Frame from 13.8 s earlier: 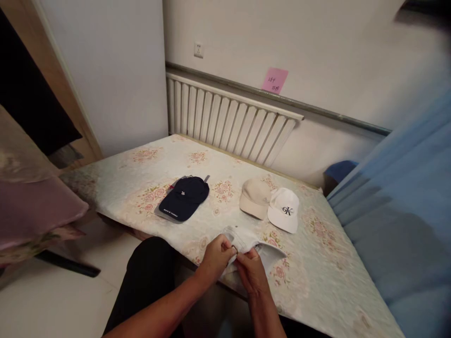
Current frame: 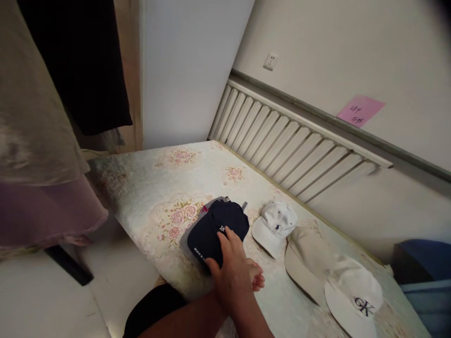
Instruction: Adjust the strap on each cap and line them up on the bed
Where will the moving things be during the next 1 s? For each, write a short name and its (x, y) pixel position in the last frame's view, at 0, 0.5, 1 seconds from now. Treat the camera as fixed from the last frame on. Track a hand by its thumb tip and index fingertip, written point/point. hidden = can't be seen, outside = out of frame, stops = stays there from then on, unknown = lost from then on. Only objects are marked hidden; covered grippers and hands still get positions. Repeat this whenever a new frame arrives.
navy baseball cap: (218, 228) (222, 227) (237, 217)
right hand: (214, 258)/(219, 234) (214, 264)/(213, 235) (252, 236)/(249, 224)

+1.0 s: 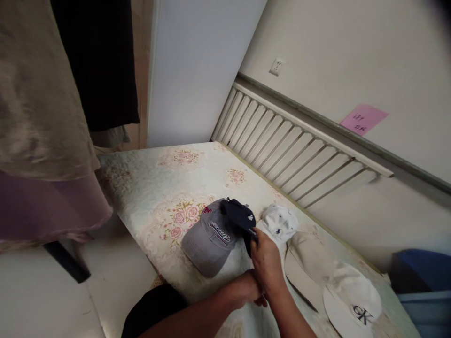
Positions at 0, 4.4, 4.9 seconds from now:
navy baseball cap: (240, 220) outside outside
right hand: (255, 239)/(252, 227) outside outside

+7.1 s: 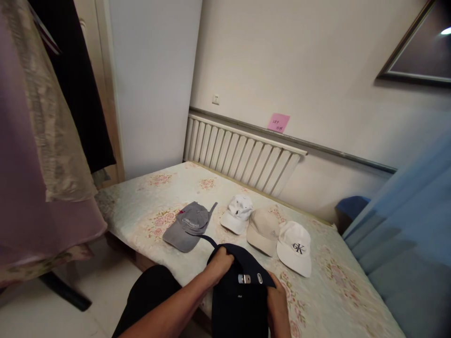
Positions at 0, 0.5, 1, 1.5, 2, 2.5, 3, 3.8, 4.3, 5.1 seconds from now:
navy baseball cap: (240, 289) (238, 286) (236, 289) (240, 280) (240, 268) (237, 267) (236, 265) (233, 265) (230, 267) (230, 268)
left hand: (233, 258)/(235, 254) (223, 263)/(224, 260) (207, 248)/(205, 246) (220, 237)/(220, 238) (224, 240)/(228, 236) (223, 236)/(225, 239) (222, 231)/(223, 237) (219, 231)/(223, 228) (224, 236)/(227, 238) (228, 255)/(230, 250)
right hand: (264, 279)/(260, 268) (255, 262)/(250, 256) (252, 262)/(248, 257) (256, 257)/(248, 251) (258, 250)/(249, 244) (257, 253)/(258, 241) (243, 260)/(249, 261) (236, 251)/(238, 257) (233, 253)/(240, 253) (234, 251)/(239, 252)

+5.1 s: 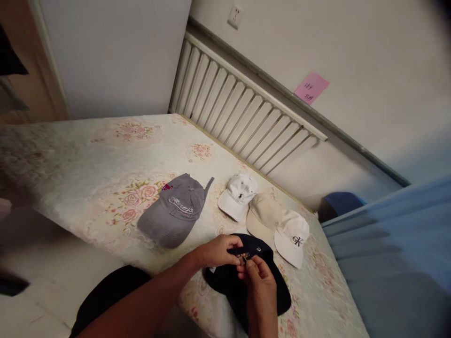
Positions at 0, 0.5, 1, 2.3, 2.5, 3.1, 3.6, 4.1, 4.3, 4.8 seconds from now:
left hand: (240, 263)/(241, 256) (240, 262)/(241, 260) (242, 250)/(240, 258) stops
right hand: (248, 259)/(249, 256) (247, 258)/(251, 260) (244, 264)/(241, 258) (254, 246)/(258, 253) (254, 247)/(258, 255) (253, 246)/(255, 257) (251, 248)/(252, 257) (250, 248)/(250, 258) stops

